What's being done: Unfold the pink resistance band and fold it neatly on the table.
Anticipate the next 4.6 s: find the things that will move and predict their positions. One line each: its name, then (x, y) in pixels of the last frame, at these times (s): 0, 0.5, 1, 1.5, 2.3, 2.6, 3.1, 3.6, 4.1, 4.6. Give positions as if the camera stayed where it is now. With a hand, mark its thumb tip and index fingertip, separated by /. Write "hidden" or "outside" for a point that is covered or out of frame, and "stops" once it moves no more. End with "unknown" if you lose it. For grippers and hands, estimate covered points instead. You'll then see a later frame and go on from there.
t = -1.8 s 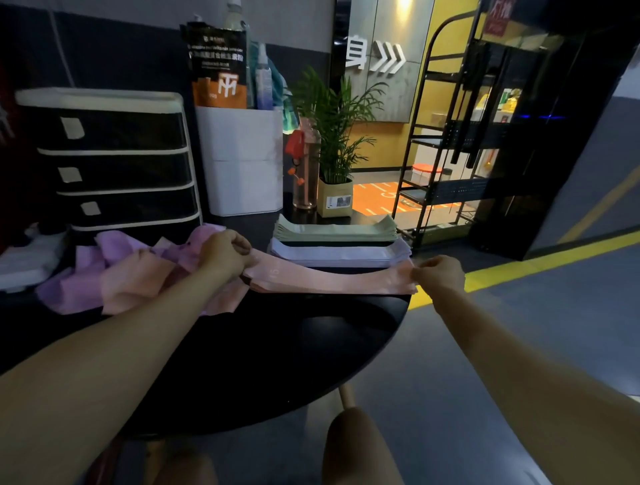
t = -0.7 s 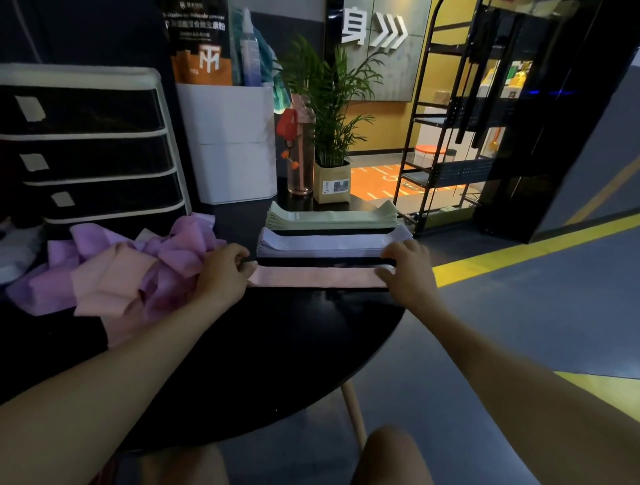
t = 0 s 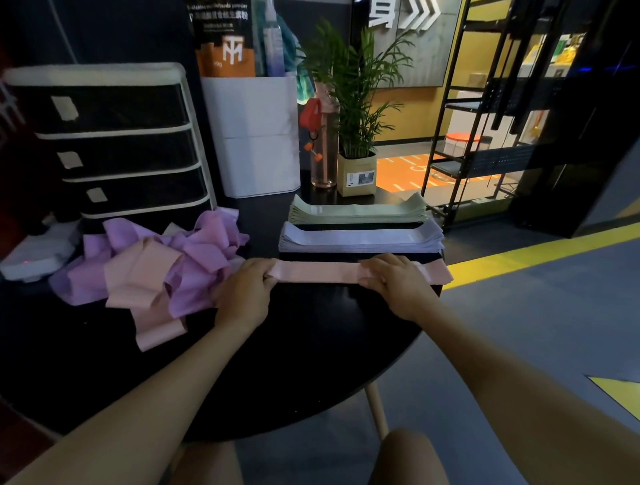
pink resistance band: (142, 272) (142, 272) (158, 276) (186, 274) (154, 189) (95, 174) (135, 177) (293, 176) (306, 183) (311, 203)
left hand: (269, 276)/(271, 259) (270, 276)/(273, 260) (225, 284)/(230, 272) (151, 274)/(159, 274) (39, 61)/(44, 62) outside/(1, 43) (61, 41)/(49, 51) (227, 73)/(221, 91) (302, 133)/(292, 113) (311, 87)/(303, 72)
right hand: (360, 277)/(362, 261) (362, 277)/(365, 260) (265, 281)/(268, 263) (187, 286)/(190, 272) (111, 146)/(131, 161) (81, 75)/(88, 91) (148, 65)/(161, 83) (266, 69)/(259, 65) (328, 96)/(328, 84) (300, 70)/(309, 90)

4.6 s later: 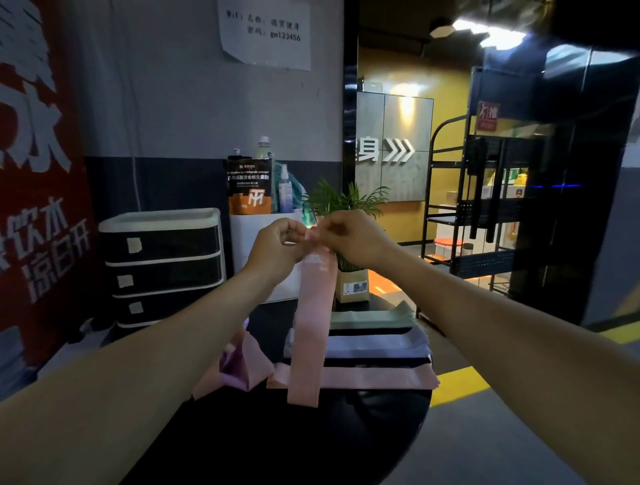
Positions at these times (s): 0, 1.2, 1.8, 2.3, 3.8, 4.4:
pink resistance band: (314, 315) (339, 355) (355, 376) (356, 376) (324, 385) (240, 362)
left hand: (315, 238)/(310, 232) (287, 344)/(275, 351) (279, 353)/(280, 343) (280, 370)/(281, 360) (288, 364)/(292, 353) (214, 360)/(217, 358)
right hand: (308, 231)/(314, 241) (421, 295)/(422, 300) (432, 354)/(430, 362) (438, 368)/(434, 378) (350, 383)/(353, 362) (254, 370)/(259, 350)

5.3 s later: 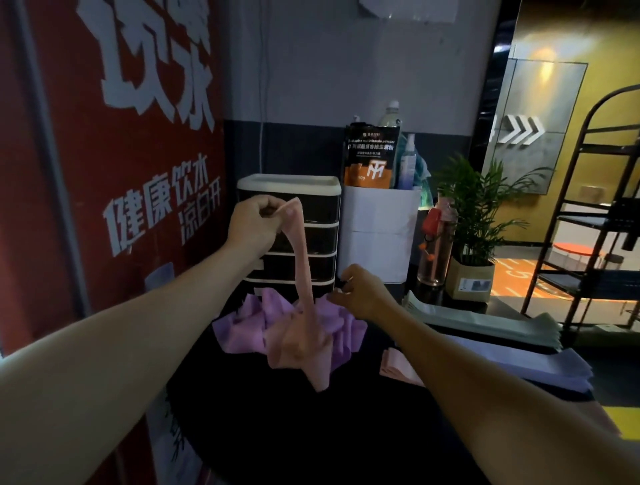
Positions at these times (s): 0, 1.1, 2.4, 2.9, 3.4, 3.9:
pink resistance band: (305, 285) (299, 273) (355, 289) (324, 284) (379, 264) (392, 302)
left hand: (291, 207)/(291, 206) (312, 157)/(304, 170) (352, 207)/(356, 199) (345, 218)/(356, 226) (371, 199)/(380, 202) (400, 198)/(391, 191)
right hand: (325, 294)/(338, 280) (308, 198)/(302, 197) (355, 216)/(350, 219) (390, 194)/(386, 193) (388, 197)/(379, 207) (401, 184)/(401, 211)

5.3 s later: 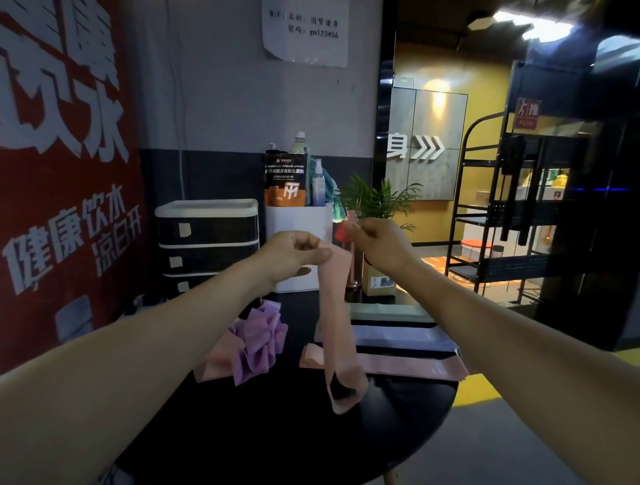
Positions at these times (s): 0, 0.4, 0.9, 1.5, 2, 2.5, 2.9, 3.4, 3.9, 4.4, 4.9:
pink resistance band: (338, 320) (335, 317) (336, 310) (342, 301) (371, 298) (400, 306) (387, 326) (386, 346) (384, 353) (382, 360) (378, 361)
left hand: (330, 252)/(327, 251) (328, 224)/(327, 235) (344, 223)/(344, 215) (359, 216)/(358, 213) (376, 227)/(388, 232) (351, 339)/(354, 333) (321, 328)/(323, 330) (328, 324)/(326, 330) (319, 328)/(314, 339) (316, 339)/(310, 346) (315, 347)/(308, 343)
right hand: (343, 223)/(355, 248) (334, 224)/(352, 249) (356, 214)/(357, 218) (357, 195)/(357, 225) (387, 225)/(389, 234) (471, 252)/(464, 254) (475, 305)/(475, 306) (463, 332)/(468, 341) (463, 338)/(467, 349) (461, 352)/(465, 369) (448, 347)/(458, 334)

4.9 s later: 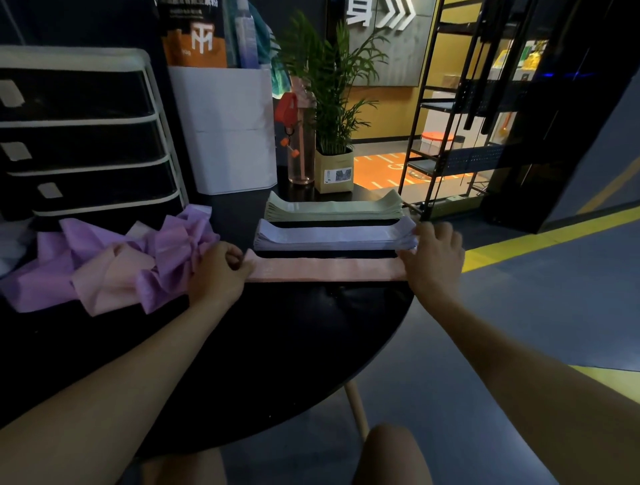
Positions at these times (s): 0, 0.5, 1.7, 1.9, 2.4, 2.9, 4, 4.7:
pink resistance band: (112, 277) (112, 277) (84, 277) (120, 265) (79, 230) (26, 148) (9, 124) (38, 130)
left hand: (250, 259)/(241, 255) (247, 259)/(253, 247) (167, 249)/(180, 227) (131, 278)/(140, 256) (99, 221)/(102, 223) (31, 95)/(45, 94) (3, 47)/(22, 60) outside/(18, 74)
right hand: (406, 247)/(418, 231) (312, 277)/(314, 260) (233, 260)/(234, 246) (183, 267)/(182, 248) (145, 232)/(151, 230) (76, 130)/(81, 135) (81, 68)/(86, 75) (145, 88)/(129, 84)

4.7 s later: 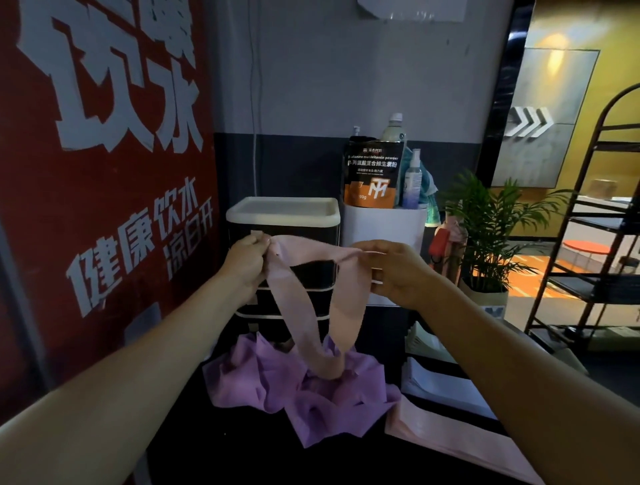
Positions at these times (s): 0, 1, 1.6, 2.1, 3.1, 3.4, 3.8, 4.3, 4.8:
pink resistance band: (305, 305) (349, 294) (406, 274) (435, 304) (471, 357) (493, 379) (506, 437) (503, 450) (502, 456)
left hand: (265, 238)/(276, 235) (354, 230)/(351, 222) (392, 306)/(386, 288) (356, 327)/(358, 315) (383, 334)/(385, 337) (401, 355)/(398, 348) (397, 382)/(401, 374) (397, 406)/(401, 399) (426, 435)/(433, 414)
right hand: (359, 254)/(348, 250) (368, 219)/(364, 222) (453, 206)/(446, 207) (525, 276)/(521, 279) (586, 362)/(585, 358) (620, 404)/(611, 398) outside outside (509, 444)/(513, 422)

